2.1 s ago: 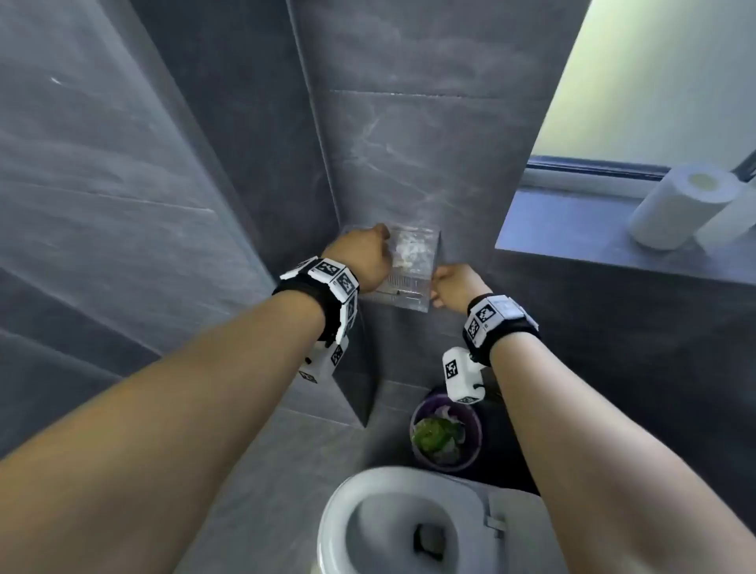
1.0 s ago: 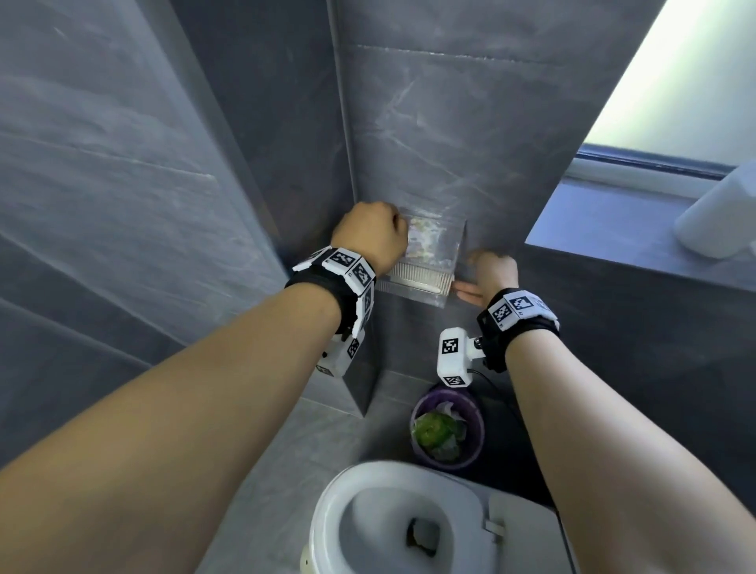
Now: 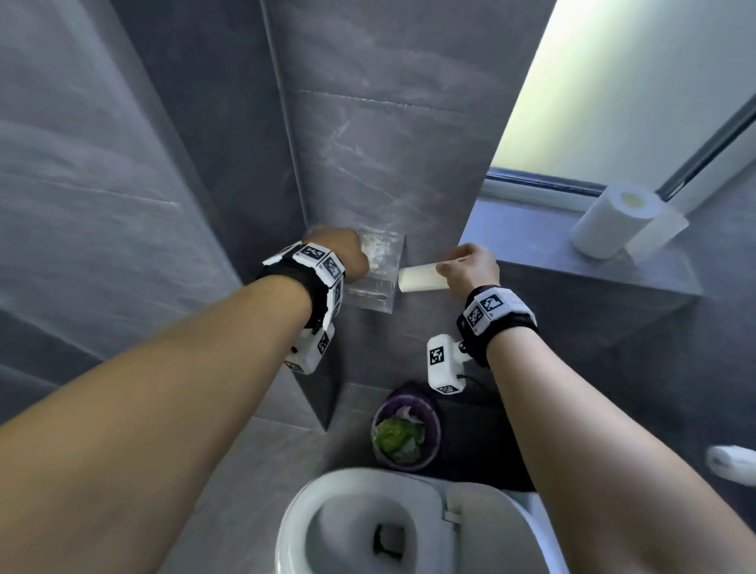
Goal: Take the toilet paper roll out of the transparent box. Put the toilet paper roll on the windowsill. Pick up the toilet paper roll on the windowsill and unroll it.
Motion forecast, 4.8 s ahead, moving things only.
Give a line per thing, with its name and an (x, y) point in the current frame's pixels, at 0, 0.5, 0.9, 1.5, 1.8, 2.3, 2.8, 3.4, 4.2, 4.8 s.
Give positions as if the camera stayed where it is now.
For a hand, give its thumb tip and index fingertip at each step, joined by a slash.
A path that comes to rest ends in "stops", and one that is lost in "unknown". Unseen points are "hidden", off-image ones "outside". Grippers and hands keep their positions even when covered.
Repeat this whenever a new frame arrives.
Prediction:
cardboard toilet roll core: (426, 277) (460, 240) (479, 225) (519, 219) (533, 236) (536, 216) (526, 221) (525, 224) stops
full white toilet paper roll: (614, 221) (614, 221) (614, 221) (614, 221) (614, 221) (614, 221) (614, 221) (614, 221) (593, 225) (614, 215)
left hand: (359, 254)/(347, 249) (447, 265)/(447, 229) (466, 256)/(459, 230) (483, 229)/(479, 203) (483, 233)/(484, 224) (485, 233)/(493, 221) (482, 229)/(492, 215) (604, 152)/(613, 150) (596, 163)/(582, 160) (610, 151)/(601, 146)
right hand: (442, 266)/(449, 257) (462, 207)/(481, 225) (460, 240)/(482, 209) (513, 222)/(520, 204) (521, 237)/(540, 228) (530, 220)/(551, 207) (510, 239)/(541, 222) (625, 158)/(669, 144) (621, 203)/(611, 198) (650, 214)/(621, 197)

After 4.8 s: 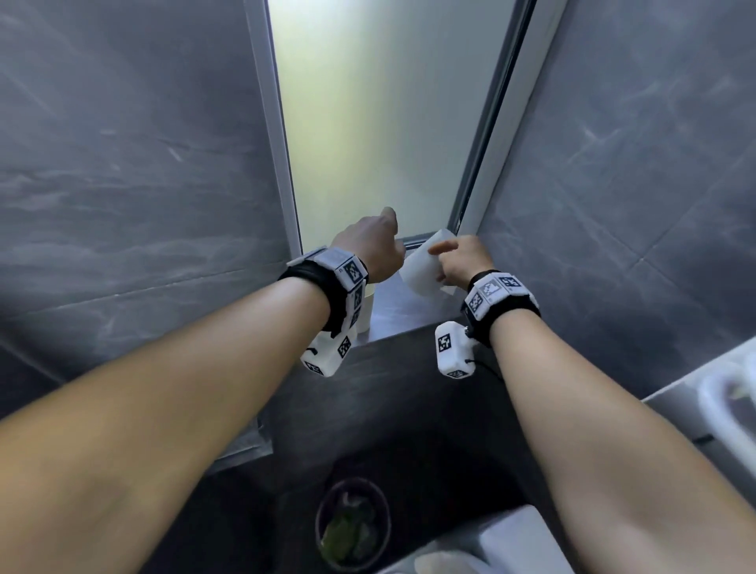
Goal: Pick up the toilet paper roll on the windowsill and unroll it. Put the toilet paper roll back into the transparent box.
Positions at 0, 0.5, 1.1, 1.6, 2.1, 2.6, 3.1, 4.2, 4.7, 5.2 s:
full white toilet paper roll: (428, 263) (447, 196) (394, 212) (392, 214) (399, 204) (388, 209) (349, 225) (250, 359) (276, 390) (296, 401)
left hand: (395, 239)/(387, 232) (465, 235)/(431, 175) (435, 181)/(343, 158) (345, 127)/(355, 231) (366, 229)/(358, 113) (395, 215)/(337, 198) (344, 204)/(317, 232) (217, 351)/(204, 360) (202, 396)/(218, 420) (228, 464)/(227, 475)
right hand: (449, 268)/(423, 260) (452, 196)/(450, 195) (444, 155)/(450, 144) (368, 214)/(409, 192) (453, 168)/(421, 194) (429, 139)/(387, 177) (348, 240)/(362, 225) (233, 368)/(270, 328) (287, 366)/(322, 364) (304, 385)/(327, 385)

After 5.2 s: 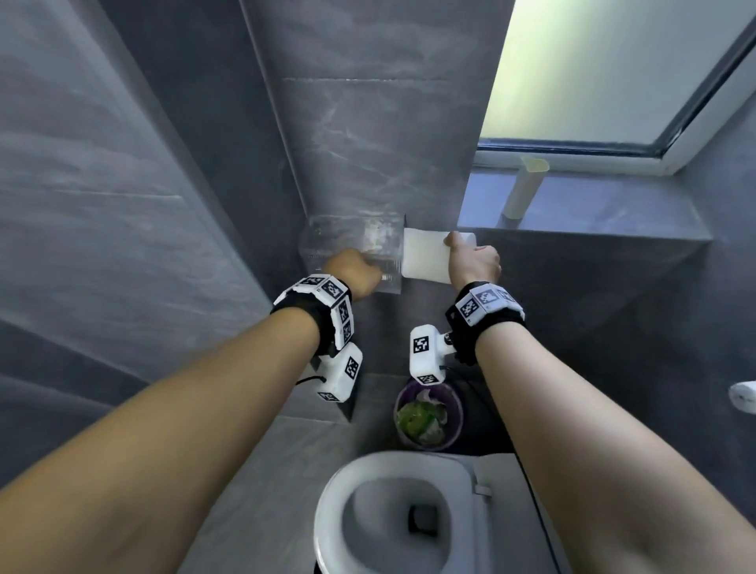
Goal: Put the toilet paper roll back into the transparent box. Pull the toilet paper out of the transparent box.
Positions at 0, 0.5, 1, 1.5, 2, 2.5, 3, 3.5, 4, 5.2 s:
full white toilet paper roll: (433, 256) (405, 263) (378, 255) (367, 255) (366, 254) (365, 254) (364, 254) (363, 254) (363, 251) (365, 258)
left hand: (374, 270)/(369, 283) (366, 281)/(363, 290) (357, 282)/(356, 295) (348, 282)/(348, 294) (344, 281)/(350, 294) (349, 281)/(355, 290) (355, 287)/(362, 292) (358, 290)/(358, 293) (347, 270)/(347, 284) (335, 333)/(338, 340)
right hand: (450, 235)/(466, 251) (410, 249)/(420, 261) (406, 242)/(410, 255) (410, 264)/(400, 248) (414, 244)/(404, 259) (410, 237)/(398, 261) (399, 263)/(380, 281) (385, 286)/(385, 289) (366, 292)/(377, 287) (367, 336)/(376, 329)

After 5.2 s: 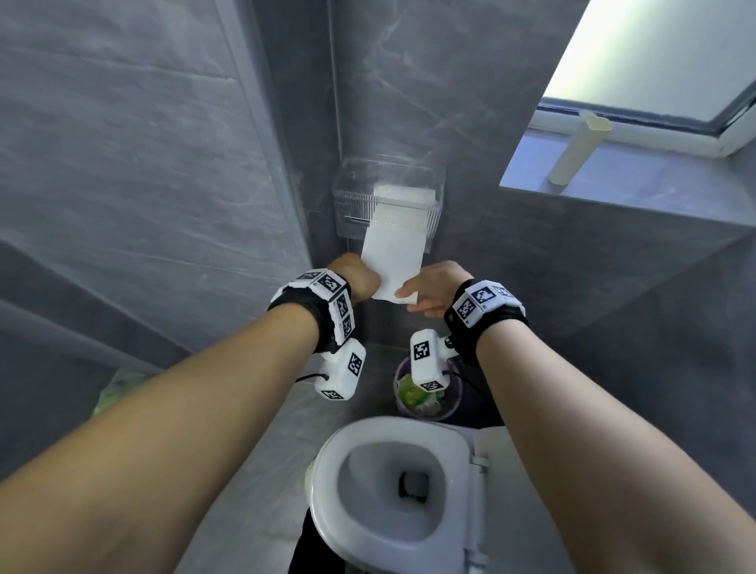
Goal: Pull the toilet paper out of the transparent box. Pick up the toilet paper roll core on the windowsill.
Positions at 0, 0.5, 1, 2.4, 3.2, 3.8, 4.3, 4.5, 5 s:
cardboard toilet roll core: (578, 150) (578, 150) (578, 150) (578, 150) (566, 161) (584, 143) (715, 16) (717, 8) (590, 71)
left hand: (364, 285)/(364, 293) (372, 249)/(369, 255) (369, 245)/(364, 248) (522, 92)/(504, 116) (606, 74)/(592, 80) (617, 63)/(610, 71) outside outside (661, 17)/(603, 48)
right hand: (396, 291)/(405, 285) (395, 264)/(410, 255) (396, 261)/(414, 269) (545, 131)/(551, 136) (616, 105)/(616, 107) (637, 98)/(611, 105) outside outside outside/(662, 22)

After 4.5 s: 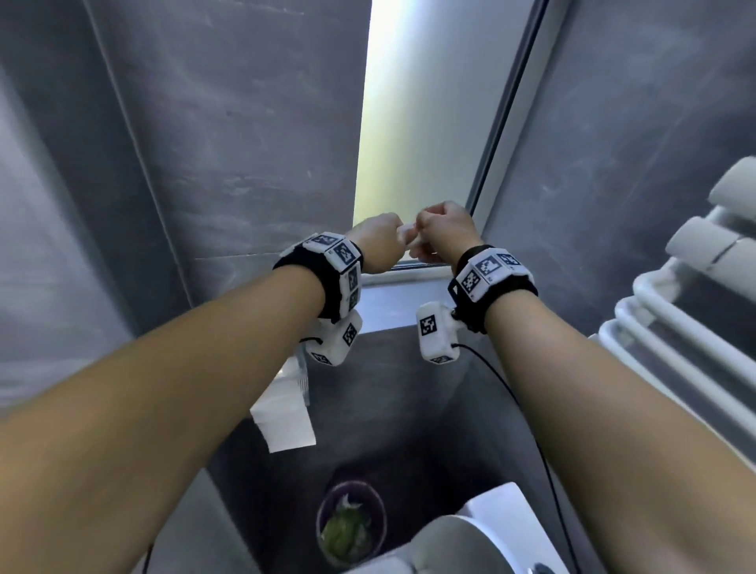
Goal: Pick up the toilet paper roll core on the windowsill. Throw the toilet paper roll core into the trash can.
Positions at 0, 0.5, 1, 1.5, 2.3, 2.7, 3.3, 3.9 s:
cardboard toilet roll core: (411, 234) (363, 274) (247, 326) outside outside outside outside outside
left hand: (408, 226)/(396, 238) (377, 288)/(360, 294) (250, 383)/(225, 374) outside outside outside outside outside
right hand: (423, 222)/(420, 220) (381, 274)/(380, 282) (254, 337)/(249, 345) outside outside outside outside outside

